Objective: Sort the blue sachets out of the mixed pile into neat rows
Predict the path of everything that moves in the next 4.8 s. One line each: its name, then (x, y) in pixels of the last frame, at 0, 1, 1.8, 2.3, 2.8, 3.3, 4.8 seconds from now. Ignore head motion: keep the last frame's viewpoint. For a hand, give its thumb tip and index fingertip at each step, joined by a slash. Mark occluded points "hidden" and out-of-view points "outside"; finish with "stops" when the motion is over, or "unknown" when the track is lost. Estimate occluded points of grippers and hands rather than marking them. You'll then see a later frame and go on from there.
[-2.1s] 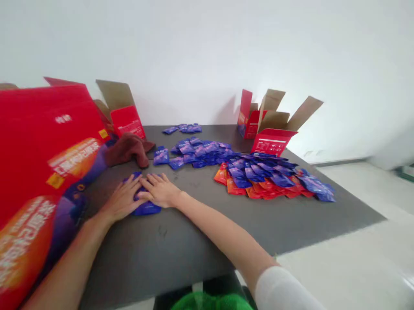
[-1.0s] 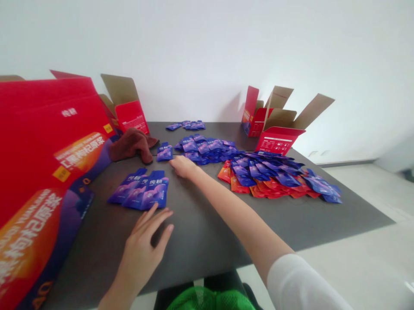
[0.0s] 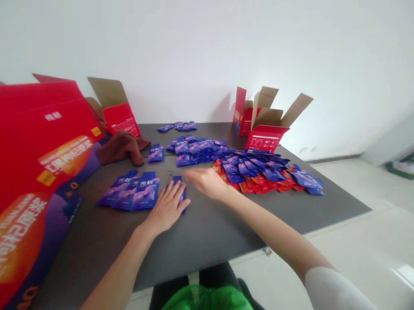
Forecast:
blue sachet: (184, 159) (175, 159) (199, 195) (193, 192) (193, 204) stops
blue sachet: hidden (167, 161) (167, 161) (167, 161) (167, 161) (168, 166) (205, 193)
left hand: (188, 199)/(184, 185) (189, 199)/(185, 184) (186, 193)/(181, 182) (192, 198)/(182, 181) (192, 205)/(185, 187) (193, 208)/(186, 189) (199, 210)/(186, 187)
right hand: (189, 180)/(182, 177) (179, 167)/(179, 168) (199, 216)/(197, 214) (192, 216)/(190, 218) (189, 203)/(186, 194) (177, 174)/(167, 166) (191, 205)/(189, 185)

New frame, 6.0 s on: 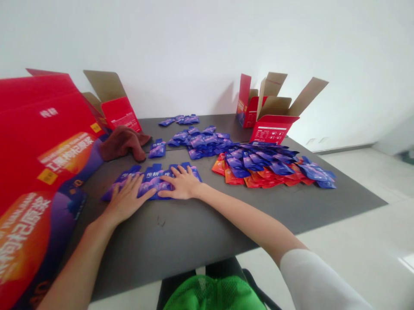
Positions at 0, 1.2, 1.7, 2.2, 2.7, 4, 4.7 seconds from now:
blue sachet: (167, 183) (155, 177) stops
blue sachet: (178, 180) (166, 176) stops
blue sachet: (190, 176) (178, 171) stops
blue sachet: (157, 149) (157, 149) (154, 148) (176, 151) (206, 200) (196, 203) (196, 203)
blue sachet: hidden hidden hidden hidden hidden (198, 144) (217, 206)
left hand: (152, 189)/(141, 175) (134, 211)/(134, 196) (139, 218)/(143, 204) (147, 208)/(148, 192) (204, 205)/(201, 192) (209, 204)/(201, 188) (207, 206)/(193, 191)
right hand: (158, 195)/(160, 177) (161, 153)/(156, 145) (156, 155)/(154, 154) (182, 167)/(175, 163) (202, 229)/(202, 224) (202, 141)/(200, 142) (221, 237)/(219, 230)

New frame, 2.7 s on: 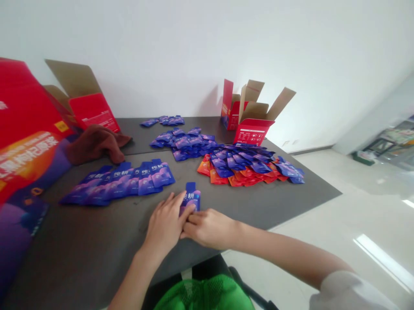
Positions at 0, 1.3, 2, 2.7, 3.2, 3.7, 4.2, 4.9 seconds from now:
blue sachet: (190, 201) (180, 204) stops
blue sachet: hidden (183, 145) (202, 206) (199, 210) (202, 203) stops
blue sachet: hidden hidden hidden hidden hidden (193, 140) (207, 147) (218, 201)
left hand: (189, 206)/(186, 193) (194, 205)/(186, 190) (191, 207)/(178, 193) (191, 200)/(185, 184) (213, 207)/(194, 187) (211, 206)/(191, 187) (209, 205)/(189, 187) (206, 203)/(191, 187)
right hand: (186, 230)/(186, 226) (186, 142)/(184, 143) (206, 236)/(204, 229) (197, 205)/(186, 189) (203, 146)/(195, 140) (198, 144)/(194, 142) (213, 157)/(203, 151) (211, 225)/(208, 202)

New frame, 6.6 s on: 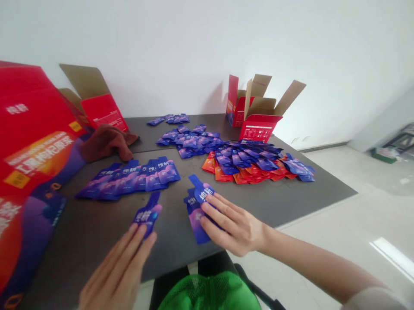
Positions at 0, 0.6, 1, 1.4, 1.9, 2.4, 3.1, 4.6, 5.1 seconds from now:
blue sachet: (147, 219) (113, 175) (114, 176) (112, 176) (116, 177) (116, 177) hidden hidden hidden
blue sachet: (197, 217) (137, 168) (135, 174) (132, 174) (135, 174) (135, 174) hidden hidden hidden
blue sachet: (206, 196) (143, 161) (145, 168) (142, 168) (151, 173) (149, 169) (153, 171) stops
left hand: (140, 258)/(155, 236) (121, 176)/(126, 166) (133, 183)/(131, 170) (120, 176)/(119, 166) (128, 181)/(121, 170) (128, 179)/(121, 169) (170, 144)/(174, 141) (200, 213)/(197, 194) (192, 226)/(196, 206)
right hand: (209, 232)/(202, 223) (136, 173)/(133, 170) (131, 186)/(135, 176) (129, 172)/(131, 170) (155, 181)/(156, 174) (138, 176)/(146, 175) (193, 149)/(184, 134) (210, 141)/(202, 135) (205, 140)/(200, 141)

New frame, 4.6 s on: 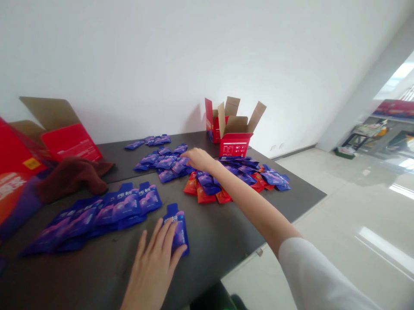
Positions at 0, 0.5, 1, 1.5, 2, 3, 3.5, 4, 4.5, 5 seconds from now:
blue sachet: (175, 231) (172, 236) (163, 249) (163, 247) (161, 246) (24, 217) (69, 214) (73, 218) (74, 219) (77, 218)
blue sachet: (183, 164) (179, 165) (185, 201) (189, 236) (187, 238) (132, 186) (108, 195) (107, 209) stops
left hand: (180, 247)/(177, 224) (174, 264)/(176, 240) (161, 286)/(173, 264) (179, 255)/(169, 227) (179, 262)/(170, 229) (5, 280)/outside (83, 219)/(94, 204) (98, 222)/(87, 204) (90, 226)/(93, 215) (87, 226)/(87, 209)
right hand: (189, 163)/(181, 158) (185, 161)/(181, 163) (192, 210)/(185, 206) (191, 260)/(185, 236) (186, 279)/(175, 240) (136, 199)/(115, 186) (102, 208)/(95, 201) (109, 228)/(90, 205) (109, 223)/(105, 221) (112, 217)/(105, 207)

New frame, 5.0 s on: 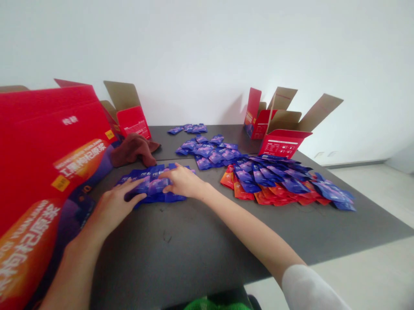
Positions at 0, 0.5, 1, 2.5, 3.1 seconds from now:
blue sachet: hidden hidden hidden (186, 112) (134, 180)
left hand: (145, 192)/(144, 178) (144, 193)/(145, 184) (172, 153)/(174, 152) (176, 115)/(174, 112) (123, 187)/(128, 181)
right hand: (162, 190)/(157, 180) (159, 194)/(155, 190) (220, 145)/(213, 136) unknown

